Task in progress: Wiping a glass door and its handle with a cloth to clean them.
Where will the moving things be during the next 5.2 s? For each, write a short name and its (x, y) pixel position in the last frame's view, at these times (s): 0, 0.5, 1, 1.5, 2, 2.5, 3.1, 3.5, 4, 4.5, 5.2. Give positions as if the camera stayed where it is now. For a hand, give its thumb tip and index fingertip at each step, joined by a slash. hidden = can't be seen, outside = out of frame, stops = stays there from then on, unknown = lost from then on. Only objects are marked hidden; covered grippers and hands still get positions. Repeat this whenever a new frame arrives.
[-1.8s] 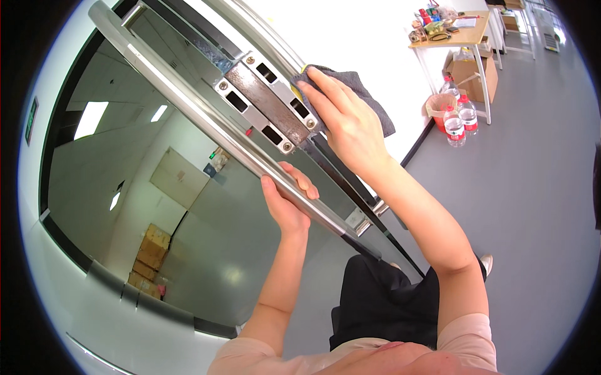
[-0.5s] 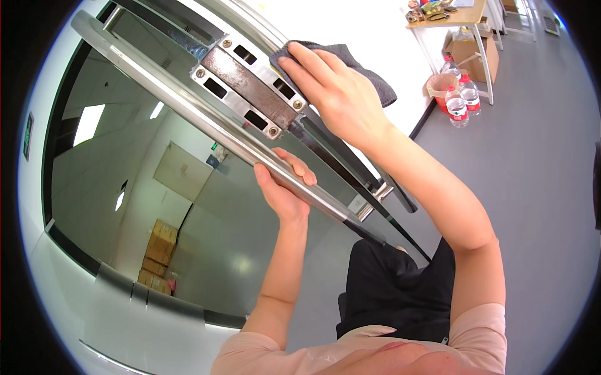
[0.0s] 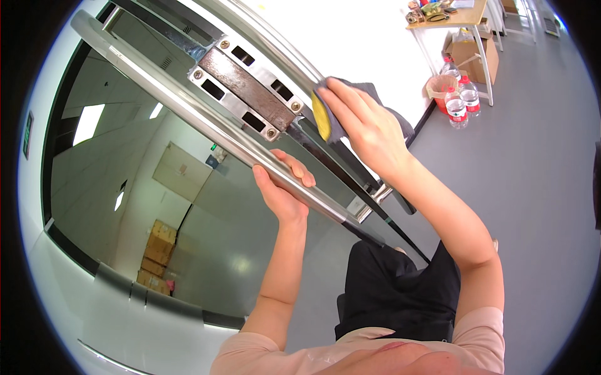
yellow and gray cleaning cloth: (357, 105) (347, 99) (337, 94) (368, 146) (368, 132) (401, 183) (411, 239) (404, 229) (409, 237) (418, 247) (420, 248)
glass door with steel bar handles: (296, 141) (297, 142) (298, 144) (304, 148) (299, 140) (305, 151) (314, 173) (319, 174) stops
right hand: (348, 117)/(328, 89) (347, 112)/(332, 82) (343, 109)/(329, 77) (366, 154)/(364, 128) (357, 151)/(364, 120) (393, 193)/(397, 173) (415, 237)/(406, 237) (406, 231)/(397, 239) (408, 242)/(402, 241) (413, 255)/(411, 252) (416, 254)/(416, 257)

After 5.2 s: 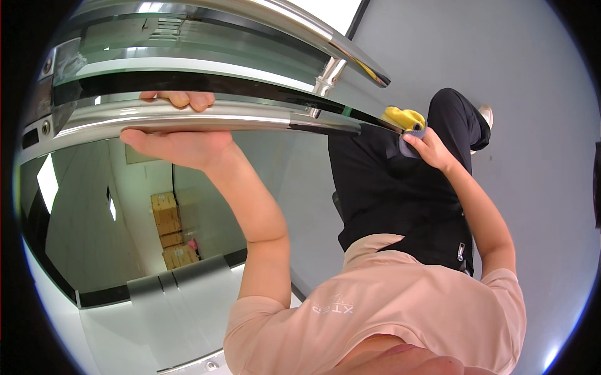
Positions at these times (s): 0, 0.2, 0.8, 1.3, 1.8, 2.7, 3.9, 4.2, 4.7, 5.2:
yellow and gray cleaning cloth: (407, 127) (408, 130) (310, 127) (345, 136) (350, 139) (352, 143) (342, 117) stops
glass door with steel bar handles: (230, 80) (229, 74) (249, 68) (261, 66) (289, 70) (289, 71) (278, 69) (279, 69) (281, 64) (284, 66)
left hand: (119, 149)/(148, 97) (121, 154)/(154, 95) (125, 152)/(157, 89) (127, 146)/(162, 86) (130, 135)/(154, 83) (130, 135)/(153, 83) (124, 152)/(158, 88) (127, 154)/(163, 87) (128, 146)/(166, 84) (127, 148)/(162, 84)
right hand: (403, 135)/(404, 138) (404, 144)/(406, 136) (298, 148)/(286, 111) (344, 152)/(327, 129) (351, 146)/(335, 130) (354, 150)/(339, 135) (330, 127)/(330, 114) (332, 131)/(332, 113) (333, 127)/(330, 113) (331, 124)/(332, 113)

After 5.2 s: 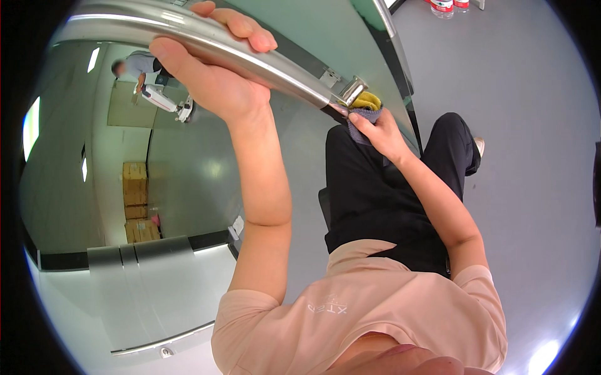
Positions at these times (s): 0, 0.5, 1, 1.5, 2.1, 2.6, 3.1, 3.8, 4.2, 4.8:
yellow and gray cleaning cloth: (364, 112) (367, 113) (362, 114) (365, 113) (363, 112) (360, 115) (363, 117) (354, 149) (246, 153) outside
glass door with steel bar handles: (340, 42) (342, 43) (339, 43) (341, 40) (340, 38) (339, 42) (343, 37) (278, 10) (278, 10) outside
left hand: (139, 71)/(209, 12) (140, 69)/(212, 13) (140, 71)/(209, 12) (142, 68)/(212, 11) (139, 71)/(210, 11) (136, 73)/(208, 12) (140, 65)/(216, 7) (356, 152)/(354, 127) (219, 154)/(229, 132) unknown
right hand: (350, 116)/(349, 107) (353, 120)/(350, 106) (353, 117)/(349, 104) (352, 117)/(348, 102) (352, 115)/(350, 108) (349, 119)/(349, 108) (352, 122)/(352, 108) (342, 201)/(344, 131) (452, 144)/(434, 117) (364, 7)/outside

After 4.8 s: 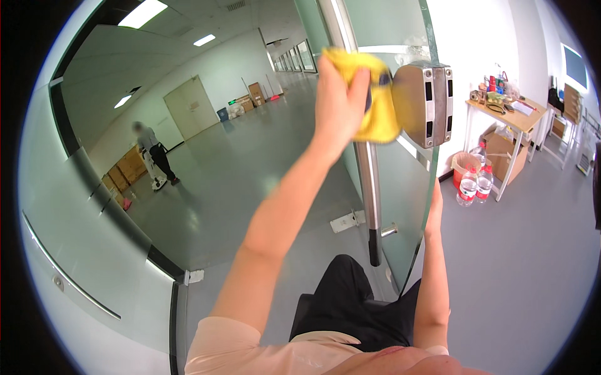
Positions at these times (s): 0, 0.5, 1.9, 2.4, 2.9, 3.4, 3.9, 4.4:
yellow and gray cleaning cloth: (368, 96) outside (374, 135) (373, 118) (367, 99) (378, 109) (384, 167) (384, 206)
glass door with steel bar handles: (399, 164) (391, 139) (403, 171) (401, 176) (405, 169) (411, 173) hidden hidden
left hand: (362, 71)/(346, 61) outside (369, 115)/(352, 105) (351, 83)/(358, 76) (370, 56)/(377, 63) (376, 69)/(372, 68) (393, 148)/(378, 138) (386, 187)/(378, 175)

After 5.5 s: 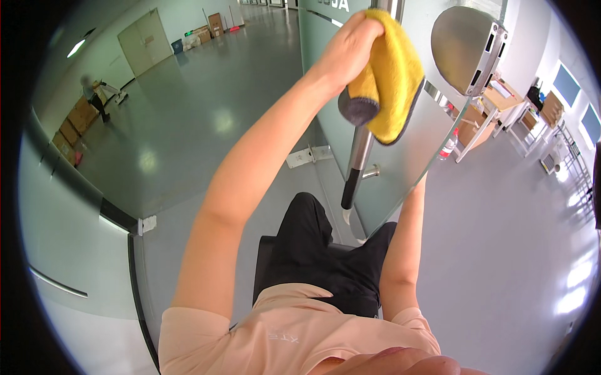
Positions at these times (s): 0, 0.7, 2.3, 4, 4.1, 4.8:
yellow and gray cleaning cloth: (385, 80) (395, 66) (371, 143) (359, 183) (361, 180) (364, 173)
glass door with steel bar handles: (404, 150) (399, 146) hidden (403, 125) (405, 126) (410, 126)
left hand: (377, 24)/(389, 25) outside/(391, 6) (360, 106)/(368, 96) (352, 166)/(355, 146) (353, 162)/(357, 142) (356, 158)/(360, 135)

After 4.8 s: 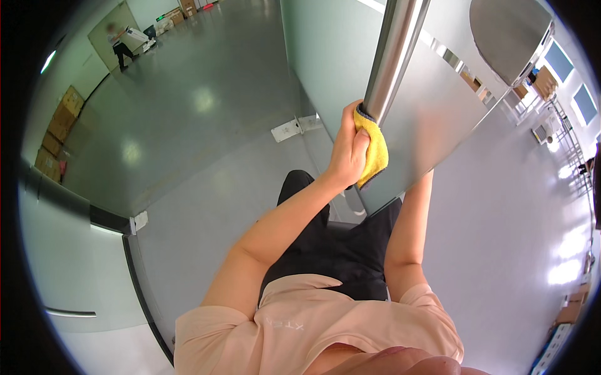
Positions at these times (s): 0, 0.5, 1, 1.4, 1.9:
yellow and gray cleaning cloth: (372, 148) (373, 149) (372, 111) (360, 157) (362, 175)
glass door with steel bar handles: (411, 94) (411, 90) (421, 92) (423, 101) (417, 122)
left hand: (362, 131)/(366, 105) (364, 134)/(365, 109) (373, 70)/(393, 70) (366, 137)/(376, 123) (363, 169)/(364, 145)
right hand: (422, 122)/(428, 118) (424, 117)/(430, 110) (427, 121)/(433, 116) (432, 115)/(436, 107) (436, 111)/(437, 105)

